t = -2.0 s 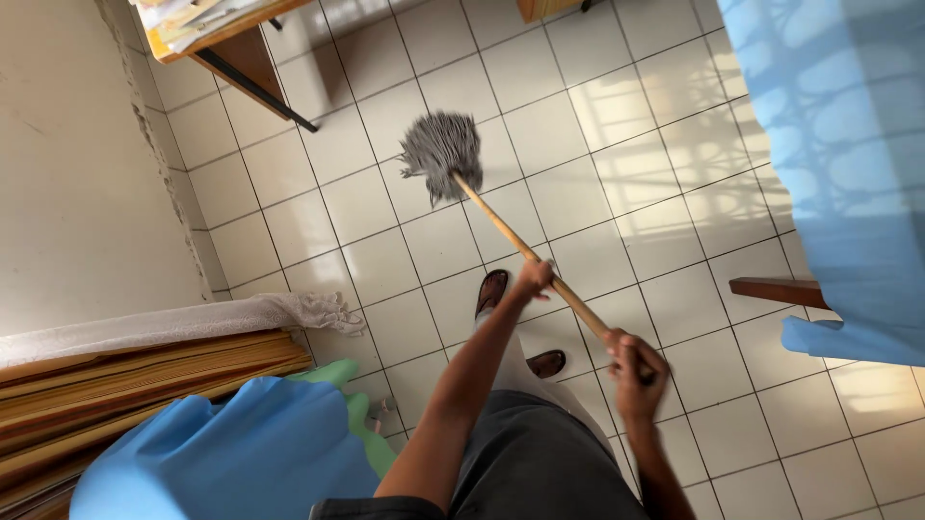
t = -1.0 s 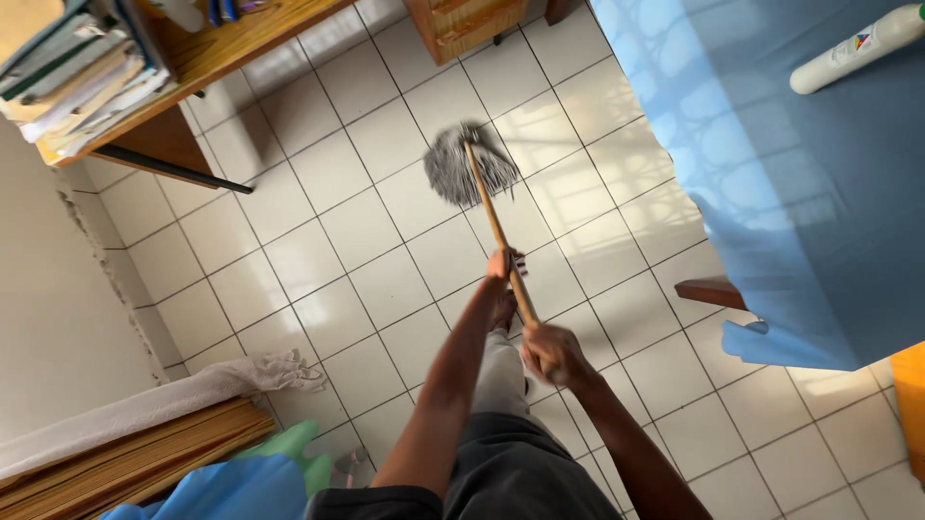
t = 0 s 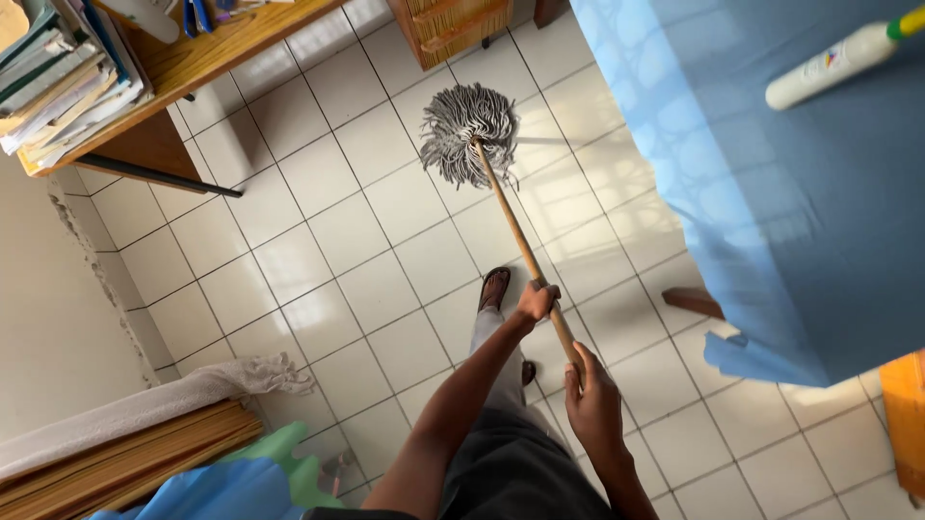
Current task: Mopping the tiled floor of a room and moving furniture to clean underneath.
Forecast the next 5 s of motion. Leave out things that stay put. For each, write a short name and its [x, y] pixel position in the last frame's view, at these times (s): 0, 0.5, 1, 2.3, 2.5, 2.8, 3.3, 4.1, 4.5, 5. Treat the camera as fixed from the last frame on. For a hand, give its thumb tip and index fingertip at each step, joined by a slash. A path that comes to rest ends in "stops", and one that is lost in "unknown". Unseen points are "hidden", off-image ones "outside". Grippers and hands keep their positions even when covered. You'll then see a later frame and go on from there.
grey string mop with wooden handle: [513, 225] [520, 166] [516, 200] [517, 212] [521, 212] [520, 204] [519, 222] [482, 252] [450, 264] [478, 320]
left hand: [556, 291]/[555, 299] [567, 267]/[544, 254] [572, 318]/[549, 311] [546, 271]/[533, 264] [560, 288]/[553, 278] [580, 311]/[572, 302] [579, 283]/[575, 275] [528, 264]/[521, 282] [501, 269]/[501, 282] [526, 303]/[524, 317]
right hand: [562, 370]/[572, 347] [562, 282]/[566, 270] [561, 332]/[565, 332] [529, 301]/[528, 301] [536, 322]/[534, 321] [556, 350]/[561, 360] [588, 382]/[600, 397] [609, 388]/[590, 388] [618, 354]/[604, 356] [654, 340]/[638, 352]

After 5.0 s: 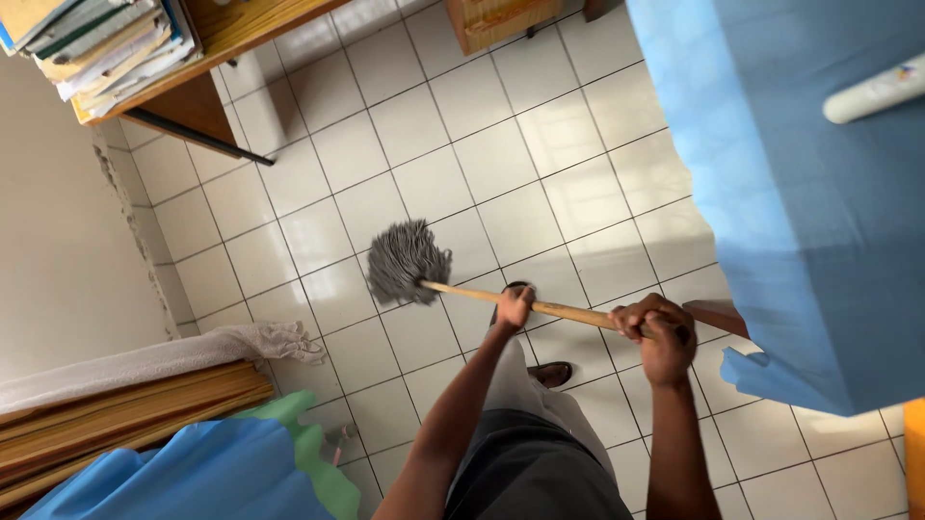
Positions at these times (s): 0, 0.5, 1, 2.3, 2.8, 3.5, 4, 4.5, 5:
grey string mop with wooden handle: [484, 296] [581, 287] [599, 167] [608, 137] [613, 151] [656, 272] [691, 345] [656, 288] [608, 193]
left hand: [532, 287]/[529, 301] [594, 294]/[596, 305] [591, 206]/[594, 195] [616, 195]/[609, 206] [599, 194]/[601, 193] [637, 286]/[623, 268] [661, 369]/[658, 369] [660, 338]/[636, 339] [605, 255]/[602, 247]
right hand: [650, 317]/[634, 327] [702, 413]/[700, 428] [619, 291]/[625, 297] [665, 243]/[660, 230] [616, 227]/[615, 233] [672, 381]/[663, 383] [779, 459]/[756, 459] [746, 503]/[710, 487] [688, 333]/[672, 339]

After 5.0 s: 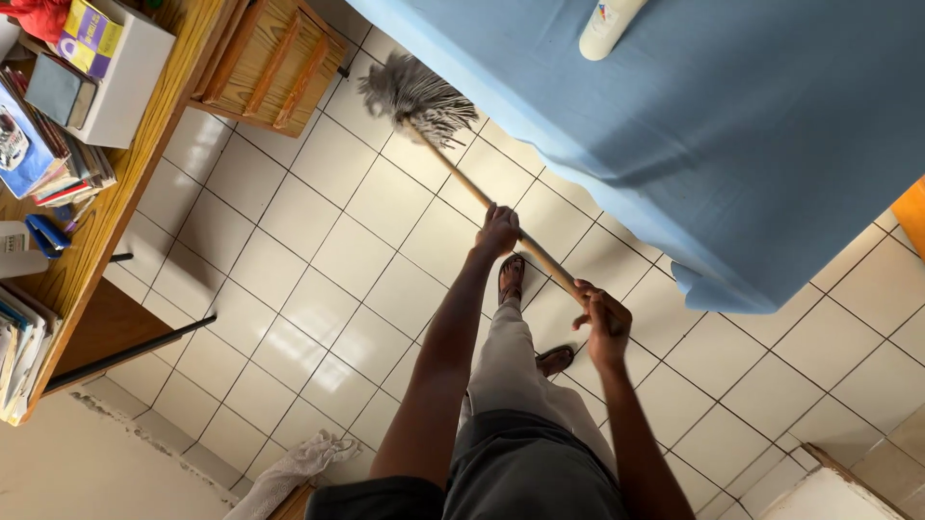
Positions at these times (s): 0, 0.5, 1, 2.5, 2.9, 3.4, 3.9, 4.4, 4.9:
grey string mop with wooden handle: [477, 194] [539, 238] [622, 295] [449, 320] [592, 378] [676, 435] [600, 413] [426, 332] [481, 370]
left hand: [523, 237]/[518, 230] [567, 241]/[573, 235] [643, 295]/[644, 294] [488, 311]/[488, 303] [608, 363]/[616, 347] [724, 430]/[703, 442] [651, 448]/[636, 448] [474, 353]/[472, 349] [536, 359]/[540, 347]
right hand: [602, 295]/[591, 309] [658, 342]/[650, 336] [729, 391]/[707, 410] [549, 425]/[539, 430] outside outside outside [534, 454]/[516, 458] outside/[588, 504]

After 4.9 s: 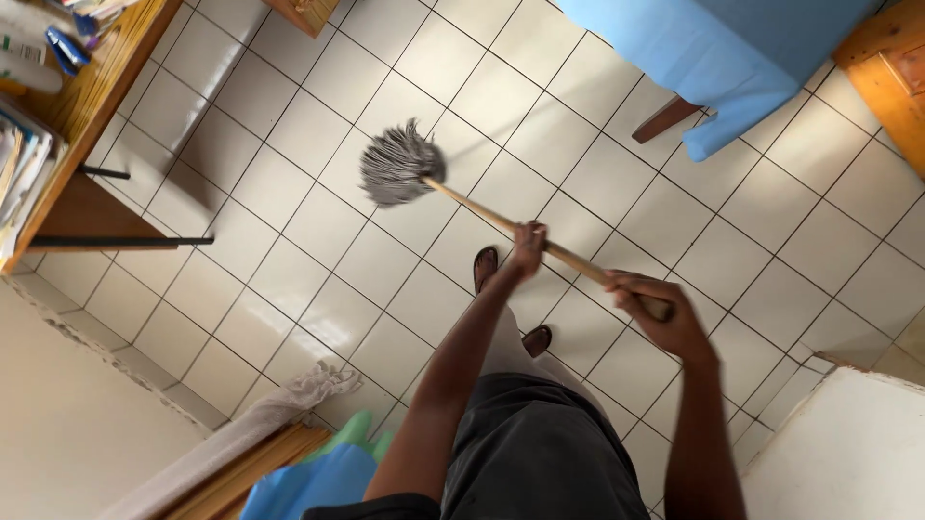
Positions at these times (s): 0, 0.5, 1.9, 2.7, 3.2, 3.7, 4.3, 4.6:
grey string mop with wooden handle: [499, 221] [644, 296] [379, 312] [583, 423] [528, 441] [393, 385] [332, 405] [387, 387]
left hand: [547, 236]/[550, 228] [671, 285]/[667, 308] [441, 310]/[447, 305] [618, 364]/[630, 370] [562, 378]/[577, 388] [444, 346]/[457, 365] [392, 370]/[397, 362] [425, 342]/[419, 325]
right hand: [619, 300]/[615, 283] [707, 365]/[705, 370] [483, 403]/[480, 399] outside outside [494, 425]/[489, 420] [427, 415]/[419, 422] [481, 413]/[471, 420]

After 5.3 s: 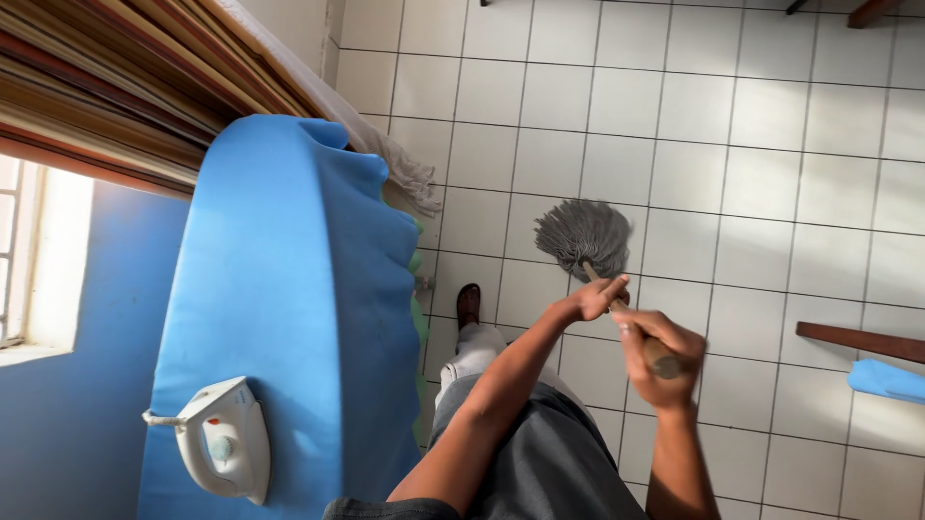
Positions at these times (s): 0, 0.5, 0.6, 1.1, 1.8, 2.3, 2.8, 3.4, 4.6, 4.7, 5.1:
grey string mop with wooden handle: [604, 289] [528, 268] [498, 261] [450, 255] [499, 244] [540, 263] [487, 221] [376, 171] [306, 263] [310, 260] [304, 265]
brown striped curtain with white lace lining: [144, 72] [144, 72] [144, 72] [144, 72] [144, 72] [144, 72] [144, 72] [144, 72] [200, 142] [215, 128] [253, 84]
left hand: [625, 273]/[623, 306] [560, 248]/[548, 287] [526, 243]/[517, 278] [456, 246]/[462, 249] [502, 232]/[518, 242] [536, 248]/[544, 253] [482, 215]/[501, 205] [379, 158]/[372, 167] [276, 227]/[288, 240] [274, 222]/[290, 237] [263, 226]/[277, 240]
right hand: [627, 322]/[620, 316] [614, 312]/[617, 323] [581, 306]/[584, 313] [496, 282]/[490, 283] [543, 285]/[527, 289] [594, 335]/[591, 323] [511, 240]/[477, 203] [315, 136]/[317, 148] [236, 168]/[209, 163] [244, 151]/[222, 147] [241, 88]/[228, 87]

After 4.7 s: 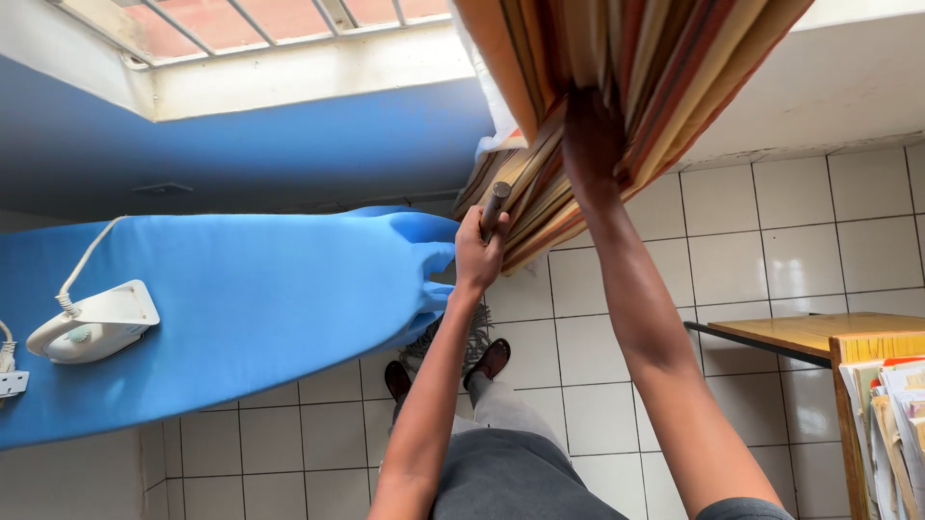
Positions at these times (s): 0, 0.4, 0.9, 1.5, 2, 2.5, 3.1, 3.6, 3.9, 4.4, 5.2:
grey string mop with wooden handle: [474, 260] [468, 263] [456, 313] [521, 359] [557, 297] [595, 301] [464, 322] [475, 329] [515, 350] [633, 437] [560, 463]
brown striped curtain with white lace lining: [600, 94] [661, 105] [642, 66] [648, 161] stops
left hand: [505, 212]/[493, 223] [498, 205]/[486, 215] [476, 291]/[466, 298] [520, 341]/[522, 341] [555, 285]/[528, 267] [605, 293]/[605, 299] [464, 308]/[460, 305] [482, 302]/[461, 303] [530, 323]/[510, 310] [639, 410]/[641, 418] [561, 419]/[558, 405]
right hand: [576, 110]/[575, 82] [653, 79]/[651, 60] [626, 45]/[632, 16] [610, 354]/[606, 363] [634, 416]/[649, 441] [737, 416]/[724, 441] [556, 350]/[557, 372] [558, 394]/[557, 419] [602, 488]/[582, 511] outside outside

